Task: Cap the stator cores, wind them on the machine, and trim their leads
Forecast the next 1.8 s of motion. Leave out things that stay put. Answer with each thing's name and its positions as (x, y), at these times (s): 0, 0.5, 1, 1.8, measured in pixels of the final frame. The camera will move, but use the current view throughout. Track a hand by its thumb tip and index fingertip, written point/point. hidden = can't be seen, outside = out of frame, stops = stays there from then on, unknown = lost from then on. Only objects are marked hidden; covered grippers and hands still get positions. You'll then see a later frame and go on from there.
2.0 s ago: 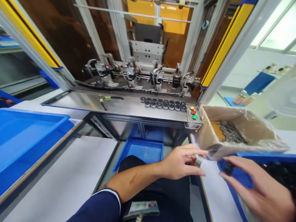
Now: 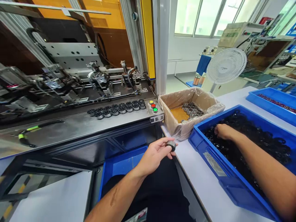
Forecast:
silver stator core: (171, 146) (175, 155) (174, 157) (171, 157)
black plastic end cap: (170, 149) (170, 155) (169, 157) (167, 157)
left hand: (176, 148)/(176, 140) (181, 167)/(181, 146) (182, 174)/(179, 147) (176, 169)/(179, 142)
right hand: (209, 130)/(213, 130) (186, 153)/(183, 154) (183, 160)/(175, 153) (181, 159)/(175, 143)

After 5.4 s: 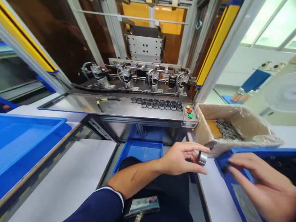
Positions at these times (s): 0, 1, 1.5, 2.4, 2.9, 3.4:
silver stator core: (203, 158) (208, 173) (207, 168) (208, 166) (211, 173) (211, 174)
black plastic end cap: (226, 167) (213, 177) (211, 172) (203, 164) (205, 170) (206, 172)
black plastic end cap: hidden hidden hidden (225, 173) (216, 176) (217, 178)
left hand: (211, 184)/(211, 153) (214, 203)/(217, 168) (213, 181)/(219, 163) (216, 181)/(217, 163) (220, 198)/(218, 166) (221, 202)/(219, 168)
right hand: (231, 172)/(229, 168) (217, 183)/(213, 173) (223, 173)/(225, 157) (236, 171)/(233, 165) (220, 184)/(218, 172) (219, 184)/(218, 172)

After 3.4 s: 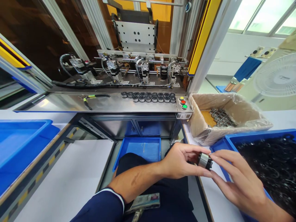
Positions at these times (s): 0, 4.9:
left hand: (213, 185)/(212, 154) (223, 125)/(219, 117)

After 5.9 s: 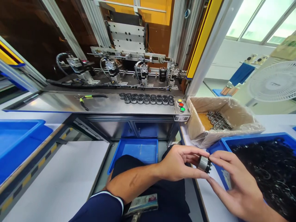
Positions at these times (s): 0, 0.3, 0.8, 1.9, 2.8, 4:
silver stator core: (203, 163) (204, 164) (204, 163) (225, 157) (197, 155) (203, 165)
black plastic end cap: (209, 166) (210, 167) (209, 166) (200, 159) (193, 155) (195, 164)
black plastic end cap: hidden hidden hidden hidden (220, 149) (208, 167)
left hand: (211, 190)/(210, 158) (211, 190)/(211, 157) (210, 187)/(210, 157) (209, 162)/(209, 154) (210, 174)/(208, 146) (215, 194)/(216, 162)
right hand: (211, 172)/(210, 161) (210, 170)/(211, 161) (210, 170)/(210, 162) (229, 150)/(230, 147) (227, 152)/(226, 151) (211, 173)/(206, 164)

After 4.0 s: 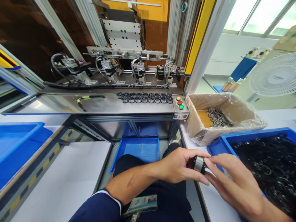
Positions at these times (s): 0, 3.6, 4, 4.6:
silver stator core: (199, 164) (170, 104) stops
black plastic end cap: (204, 166) (170, 102) stops
silver stator core: hidden (195, 149) (194, 155) (201, 157)
left hand: (213, 194)/(215, 160) (205, 177)/(208, 147) (203, 181)/(204, 149) (209, 176)/(211, 150)

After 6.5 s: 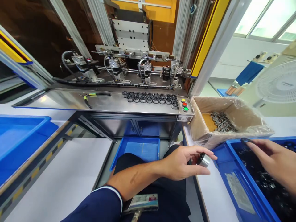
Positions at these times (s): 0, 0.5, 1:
silver stator core: (205, 160) (213, 167) (210, 167)
black plastic end cap: (201, 158) (208, 165) (205, 164)
black plastic end cap: (246, 141) (218, 171) (216, 170)
left hand: (213, 176)/(218, 155) (224, 197)/(222, 160) (220, 198)/(219, 160)
right hand: (243, 147)/(247, 147) (224, 172)/(218, 165) (218, 174)/(217, 164)

